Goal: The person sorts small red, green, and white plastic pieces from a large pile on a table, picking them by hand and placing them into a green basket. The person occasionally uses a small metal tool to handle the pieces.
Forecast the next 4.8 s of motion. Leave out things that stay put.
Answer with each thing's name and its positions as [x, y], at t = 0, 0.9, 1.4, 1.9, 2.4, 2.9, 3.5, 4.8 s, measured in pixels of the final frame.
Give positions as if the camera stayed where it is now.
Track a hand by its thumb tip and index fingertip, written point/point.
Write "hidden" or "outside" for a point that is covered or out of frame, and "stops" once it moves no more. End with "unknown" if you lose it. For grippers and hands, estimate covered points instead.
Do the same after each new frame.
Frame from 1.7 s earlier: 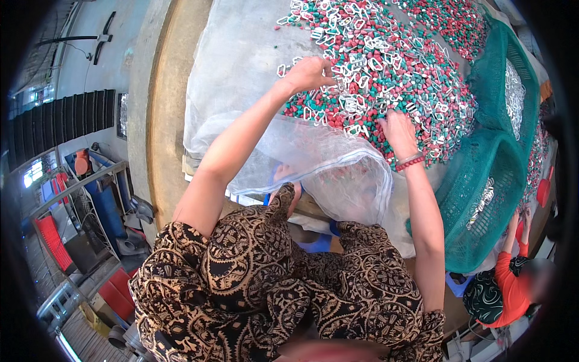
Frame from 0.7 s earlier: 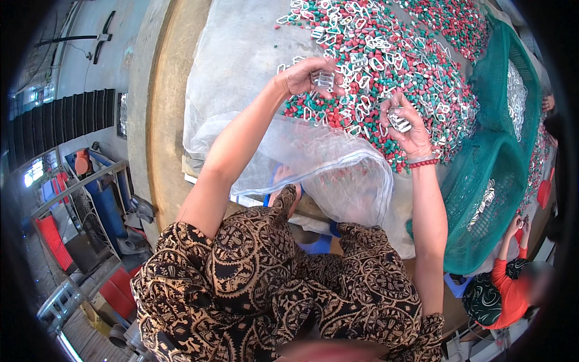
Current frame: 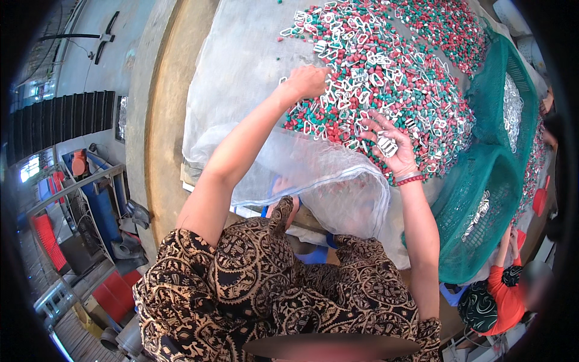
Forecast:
bunch of silver metal buckles: [386, 144] [389, 138] [389, 141] [398, 141] [384, 144] [390, 149] [405, 153] [460, 165]
bunch of silver metal buckles: hidden [323, 75] [352, 72] hidden hidden hidden hidden [332, 76]
left hand: [325, 80]/[325, 74] [340, 64]/[343, 61] [356, 87]/[356, 73] [336, 43]/[335, 36] [331, 95]/[337, 69] [341, 78]/[339, 70] [334, 35]/[313, 12] [340, 89]/[349, 73]
right hand: [389, 132]/[370, 112] [391, 122]/[378, 110] [398, 115]/[374, 113] [409, 118]/[393, 115] [395, 123]/[373, 118] [400, 128]/[387, 126] [414, 134]/[406, 133] [475, 147]/[467, 143]

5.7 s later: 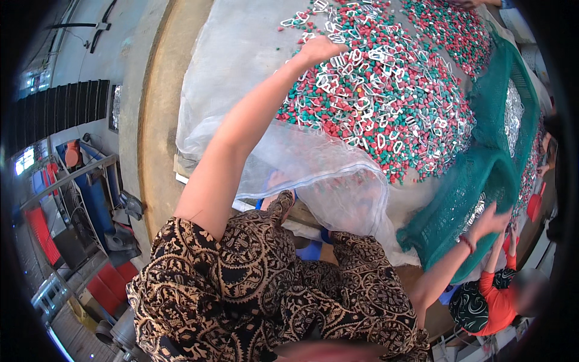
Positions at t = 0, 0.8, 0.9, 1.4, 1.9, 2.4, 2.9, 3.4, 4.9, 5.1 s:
bunch of silver metal buckles: hidden [334, 68] [342, 87] [321, 65] [295, 42] hidden hidden hidden hidden hidden
bunch of silver metal buckles: hidden hidden hidden hidden hidden [405, 137] [402, 140] [406, 141] [383, 158] [397, 150]
left hand: [340, 53]/[331, 52] [346, 56]/[352, 58] [357, 86]/[361, 86] [356, 75]/[347, 77] [302, 26]/[300, 34] [338, 93]/[331, 87] [338, 86]/[332, 78] [335, 81]/[326, 63] [332, 49]/[334, 40] [325, 48]/[324, 44]
right hand: [493, 198]/[507, 200] [377, 148]/[370, 138] [393, 141]/[390, 131] [397, 133]/[398, 127] [396, 138]/[402, 126] [398, 129]/[397, 123] [404, 128]/[396, 118] [405, 126]/[398, 117] [384, 154]/[380, 138] [400, 145]/[393, 131]

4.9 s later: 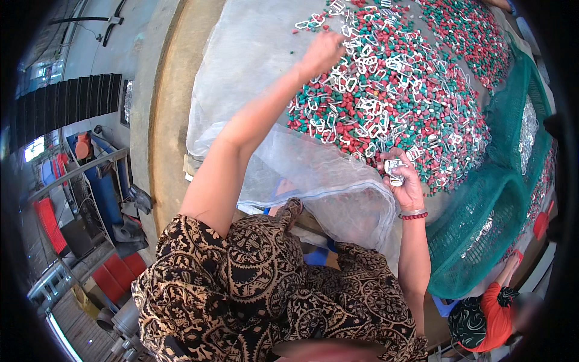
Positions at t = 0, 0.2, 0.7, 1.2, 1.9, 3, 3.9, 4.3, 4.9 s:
bunch of silver metal buckles: [394, 171] [408, 165] [404, 152] [406, 160] [320, 239] [362, 195] [366, 198] [419, 181] [426, 167]
white mesh sheet: [312, 174] [312, 174] [312, 174] [312, 174] [304, 216] [311, 181] stops
left hand: [347, 54]/[350, 45] [341, 53]/[340, 48] [351, 59]/[352, 49] [342, 103]/[341, 101] [354, 167]/[375, 162] [366, 111]/[379, 107] [408, 155]/[420, 158] [371, 110]/[372, 103] [361, 28]/[375, 41]
right hand: [395, 167]/[392, 151] [412, 160]/[406, 144] [419, 138]/[402, 121] [418, 151]/[411, 136] [318, 245]/[315, 245] [363, 187]/[351, 177] [371, 197]/[362, 182] [422, 170]/[423, 162] [430, 153]/[428, 145]

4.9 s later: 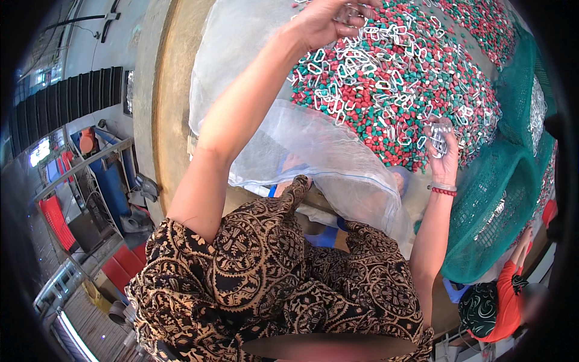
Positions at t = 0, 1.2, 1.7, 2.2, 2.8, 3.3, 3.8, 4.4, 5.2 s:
bunch of silver metal buckles: [348, 14] hidden hidden [349, 38] hidden hidden hidden [349, 72] hidden
bunch of silver metal buckles: [438, 140] [430, 139] [430, 143] [459, 152] [498, 252] hidden hidden hidden hidden
bunch of silver metal buckles: hidden hidden hidden hidden hidden hidden hidden [401, 135] [412, 149]
white mesh sheet: [317, 152] [317, 152] [317, 152] [317, 152] [320, 191] [313, 194] [326, 162] stops
left hand: outside/[376, 6] [352, 72]/[370, 39] [348, 109]/[360, 113] [356, 52]/[357, 41] [316, 213]/[342, 205] [335, 187]/[346, 184] [353, 101]/[359, 97] [354, 77]/[355, 81] [350, 113]/[355, 101]
right hand: [442, 126]/[439, 117] [438, 134]/[435, 121] [437, 136]/[435, 123] [474, 150]/[467, 129] [505, 257]/[507, 243] [498, 237]/[502, 239] [401, 138]/[407, 128] [408, 132]/[405, 122] [383, 140]/[388, 133]

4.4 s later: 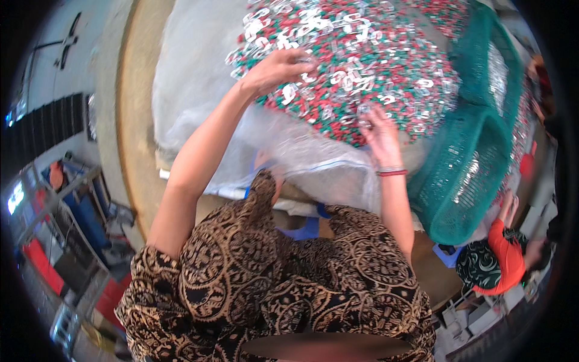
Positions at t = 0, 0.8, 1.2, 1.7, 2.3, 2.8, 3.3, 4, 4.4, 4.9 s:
bunch of silver metal buckles: [306, 62] hidden hidden hidden hidden hidden hidden hidden [316, 73] [302, 80]
bunch of silver metal buckles: [365, 116] [379, 127] [387, 134] [372, 112] [384, 132] [398, 141] [378, 139] [479, 199] [382, 140] [384, 133]
left hand: [311, 66]/[313, 70] [312, 103]/[315, 91] [330, 97]/[326, 85] [335, 94]/[329, 89] [339, 101]/[332, 91] [332, 78]/[322, 74] [324, 77]/[315, 71] [326, 96]/[322, 85] [329, 57]/[327, 70] [333, 116]/[332, 108]
right hand: [372, 112]/[368, 103] [349, 124]/[353, 117] [385, 130]/[382, 127] [368, 119]/[369, 112] [387, 120]/[381, 115] [409, 130]/[397, 136] [375, 120]/[363, 113] [491, 203]/[492, 193] [378, 124]/[380, 113] [385, 115]/[379, 119]

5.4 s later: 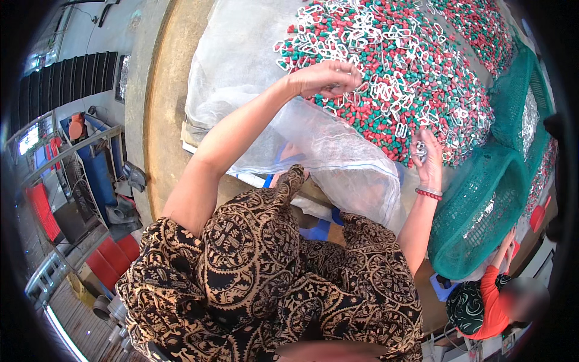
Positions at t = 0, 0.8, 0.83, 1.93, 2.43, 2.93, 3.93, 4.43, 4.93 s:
bunch of silver metal buckles: [331, 88] [333, 64] [332, 62] [299, 59] hidden hidden hidden [321, 64] hidden
bunch of silver metal buckles: [421, 150] [428, 146] [431, 146] [402, 122] [415, 134] [404, 135] [408, 131] [407, 125] [406, 120]
left hand: [354, 86]/[354, 88] [356, 54]/[344, 69] [352, 45]/[344, 60] [313, 44]/[320, 47] [338, 69]/[328, 68] [344, 103]/[344, 85] [356, 94]/[349, 87] [343, 42]/[344, 52] [348, 80]/[339, 72]
right hand: [421, 133]/[418, 132] [440, 138]/[432, 132] [445, 139]/[436, 133] [389, 118]/[391, 117] [416, 124]/[414, 117] [420, 127]/[409, 116] [409, 116]/[409, 114] [383, 107]/[387, 99] [394, 118]/[399, 117]

